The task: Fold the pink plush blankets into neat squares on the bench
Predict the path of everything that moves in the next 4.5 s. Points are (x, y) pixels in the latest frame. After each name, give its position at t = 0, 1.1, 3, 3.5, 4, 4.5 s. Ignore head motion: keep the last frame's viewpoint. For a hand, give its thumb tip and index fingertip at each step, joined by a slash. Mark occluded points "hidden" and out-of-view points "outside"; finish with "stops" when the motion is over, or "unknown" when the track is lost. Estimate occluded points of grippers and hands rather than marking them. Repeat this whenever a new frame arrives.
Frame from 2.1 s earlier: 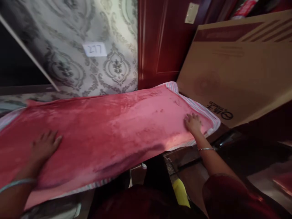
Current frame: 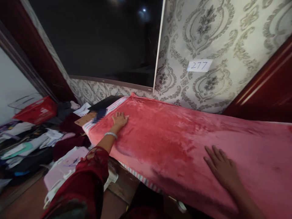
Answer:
left hand: (129, 116)/(125, 113) (152, 112)/(151, 108) unknown
right hand: (206, 157)/(205, 148) (211, 136)/(209, 132) (197, 128)/(198, 124) (196, 127)/(197, 122) (195, 123)/(197, 119) (245, 121)/(246, 117)

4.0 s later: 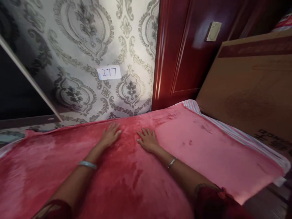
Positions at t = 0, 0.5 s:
left hand: (122, 131)/(122, 125) (133, 135)/(133, 128)
right hand: (136, 139)/(137, 131) (167, 114)/(166, 110)

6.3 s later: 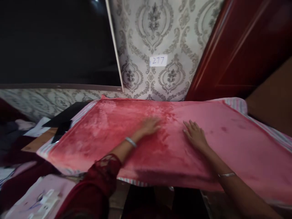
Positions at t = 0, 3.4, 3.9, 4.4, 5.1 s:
left hand: (159, 127)/(159, 121) (110, 106)/(109, 103) (103, 104)/(96, 104) (140, 107)/(139, 104) (154, 110)/(153, 105)
right hand: (184, 130)/(183, 124) (169, 124)/(168, 117) (168, 121)/(167, 116) (165, 118)/(166, 114) (164, 111)/(163, 107)

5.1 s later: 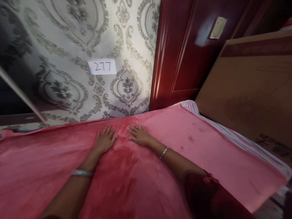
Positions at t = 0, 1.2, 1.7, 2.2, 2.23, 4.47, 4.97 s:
left hand: (116, 135)/(115, 128) (111, 142)/(116, 135) unknown
right hand: (129, 137)/(128, 129) (173, 136)/(169, 128) (205, 125)/(203, 121) (233, 146)/(230, 139) (238, 147)/(236, 140) unknown

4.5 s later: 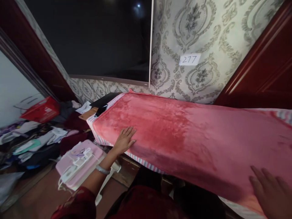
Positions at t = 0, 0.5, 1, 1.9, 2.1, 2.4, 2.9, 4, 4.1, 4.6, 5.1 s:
left hand: (135, 139)/(136, 130) (116, 124)/(119, 123) (124, 113)/(125, 114) (128, 112)/(129, 113) (128, 110)/(129, 111) (127, 108)/(128, 109) (128, 107)/(128, 108) (126, 106)/(126, 106) (126, 106)/(125, 106) (129, 113)/(129, 112) (125, 108)/(127, 108)

